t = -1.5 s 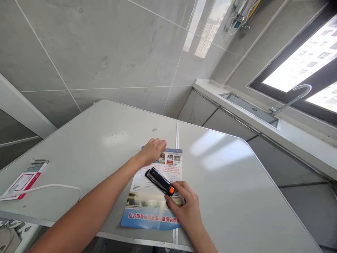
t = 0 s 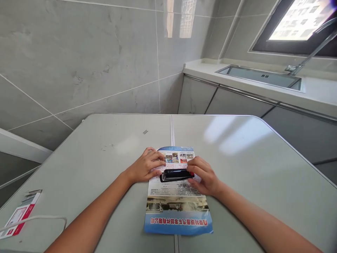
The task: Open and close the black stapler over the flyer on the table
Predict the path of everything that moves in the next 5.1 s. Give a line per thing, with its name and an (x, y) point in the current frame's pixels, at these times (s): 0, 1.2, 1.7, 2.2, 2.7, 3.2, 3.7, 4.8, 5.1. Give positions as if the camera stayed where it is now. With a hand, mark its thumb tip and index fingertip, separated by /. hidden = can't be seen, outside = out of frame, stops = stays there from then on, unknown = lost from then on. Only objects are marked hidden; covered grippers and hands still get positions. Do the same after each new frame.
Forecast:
black stapler with orange button: (177, 175) (179, 174) (179, 174) (179, 175) (179, 174) (179, 177) (182, 175) (191, 161) (178, 186)
left hand: (164, 174)/(168, 166) (168, 183)/(160, 177) (167, 181)/(163, 178) (167, 181)/(163, 178) (167, 182)/(162, 177) (168, 179)/(169, 172) (165, 175)/(171, 163) (156, 166)/(160, 171) (156, 161)/(161, 163)
right hand: (188, 179)/(185, 172) (194, 169)/(205, 181) (193, 168)/(208, 178) (193, 169)/(207, 178) (192, 168)/(201, 179) (182, 181)/(178, 174) (184, 184)/(180, 186) (197, 167)/(189, 159) (187, 187)/(178, 177)

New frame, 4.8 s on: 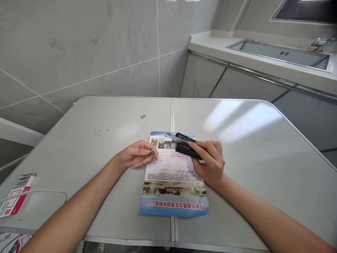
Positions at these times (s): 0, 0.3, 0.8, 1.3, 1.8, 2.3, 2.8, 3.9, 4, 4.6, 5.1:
black stapler with orange button: (190, 147) (175, 171) (173, 169) (174, 168) stops
small strip of staples: (143, 117) (143, 117) (143, 117) (143, 117) (143, 117) (143, 117) (143, 117) (144, 124) (143, 126) (147, 129) (153, 133)
small strip of staples: (152, 153) (153, 146) (164, 154) (166, 155) (167, 151) (205, 131) (206, 123) (207, 126) (207, 126) (209, 125) (211, 123)
left hand: (151, 151)/(156, 157) (151, 146)/(158, 148) (164, 154)/(164, 151) (166, 157)/(165, 153) (163, 154)/(160, 139) (145, 130)/(144, 131) (141, 131)/(143, 122) (144, 131)/(146, 122) (142, 130)/(145, 125) (147, 132)/(150, 129) (153, 139)/(158, 135)
right hand: (196, 153)/(188, 144) (184, 173)/(175, 163) (178, 171)/(172, 164) (175, 177)/(166, 165) (177, 172)/(171, 155) (204, 134)/(206, 123) (204, 133)/(205, 127) (205, 133)/(205, 127) (205, 133)/(205, 128) (205, 133)/(205, 125) (184, 171)/(178, 157)

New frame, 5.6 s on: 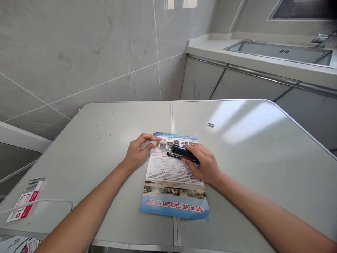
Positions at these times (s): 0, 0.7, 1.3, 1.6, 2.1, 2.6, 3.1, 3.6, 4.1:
black stapler with orange button: (184, 154) (181, 158) (186, 156) (182, 165) (181, 170) (209, 131) (205, 137) (200, 140) (200, 140)
blue and white printed flyer: (175, 174) (175, 174) (175, 174) (175, 174) (175, 174) (174, 173) (175, 166) (173, 167) (172, 167)
small strip of staples: (160, 141) (166, 152) hidden hidden hidden hidden hidden hidden hidden
left hand: (156, 144)/(156, 141) (166, 158)/(165, 153) (163, 157)/(166, 155) (165, 164)/(166, 157) (169, 164)/(166, 162) (163, 151)/(165, 141) (160, 148)/(159, 132) stops
right hand: (185, 159)/(183, 150) (182, 162)/(179, 154) (186, 161)/(183, 152) (184, 170)/(180, 161) (182, 174)/(176, 166) (208, 133)/(210, 127) (206, 142)/(203, 134) (196, 143)/(191, 134) (197, 142)/(190, 135)

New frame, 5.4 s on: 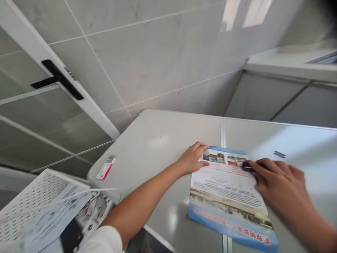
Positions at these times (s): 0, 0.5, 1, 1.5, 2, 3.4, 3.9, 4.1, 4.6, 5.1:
black stapler with orange button: (255, 169) (269, 169) (238, 177) (291, 226) (315, 242) stops
blue and white printed flyer: (227, 193) (229, 189) (223, 186) (297, 229) (309, 240) (309, 240) (309, 240) (309, 240) (296, 240) (299, 241)
small strip of staples: (280, 155) (280, 155) (280, 155) (280, 155) (280, 155) (280, 155) (280, 155) (280, 155) (289, 154) (201, 130)
left hand: (213, 163)/(216, 147) (211, 162)/(215, 146) (205, 146)/(209, 141) (204, 143)/(207, 141) (201, 144)/(208, 145) (205, 147)/(209, 148) (208, 147)/(212, 149) (239, 144)/(245, 145) (287, 154)/(287, 153) (201, 129)/(202, 129)
right hand: (264, 173)/(252, 163) (270, 173)/(262, 160) (247, 182)/(243, 173) (288, 228)/(286, 212) outside outside outside/(336, 230) (326, 228)/(310, 203) (315, 223)/(297, 195) (312, 222)/(295, 195)

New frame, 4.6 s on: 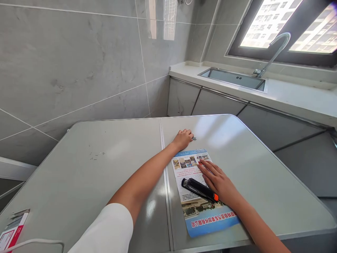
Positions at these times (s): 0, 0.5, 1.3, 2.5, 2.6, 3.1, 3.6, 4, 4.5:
blue and white printed flyer: (200, 191) (201, 191) (199, 194) (138, 195) stops
small strip of staples: (194, 138) (142, 137) stops
left hand: (192, 140)/(192, 139) (141, 137)/(143, 137) (170, 163)/(174, 163) (122, 159)/(123, 161) (124, 157)/(126, 157) (133, 156)/(136, 157) stops
right hand: (204, 176)/(197, 165) (203, 177)/(196, 165) (198, 177)/(190, 166) (141, 186)/(141, 174) (141, 185)/(140, 174) (172, 156)/(168, 153) (169, 154)/(164, 155) stops

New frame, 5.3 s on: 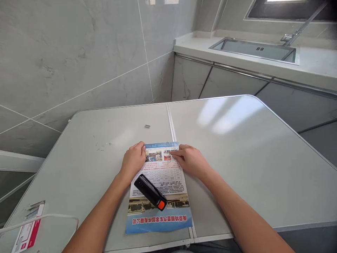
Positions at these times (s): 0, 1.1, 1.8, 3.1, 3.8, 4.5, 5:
blue and white printed flyer: (159, 186) (161, 185) (161, 185) (160, 183) (151, 180) (147, 184) (145, 187)
left hand: (144, 147)/(146, 151) (143, 146)/(146, 147) (144, 147)/(147, 147) (142, 146)/(145, 146) (134, 144)/(138, 144) (139, 145)/(142, 144) (139, 145)/(142, 145)
right hand: (176, 155)/(170, 158) (184, 141)/(181, 139) (179, 142)/(179, 140) (185, 142)/(176, 135) (167, 164)/(159, 165) (167, 154)/(162, 145) (160, 153)/(157, 146)

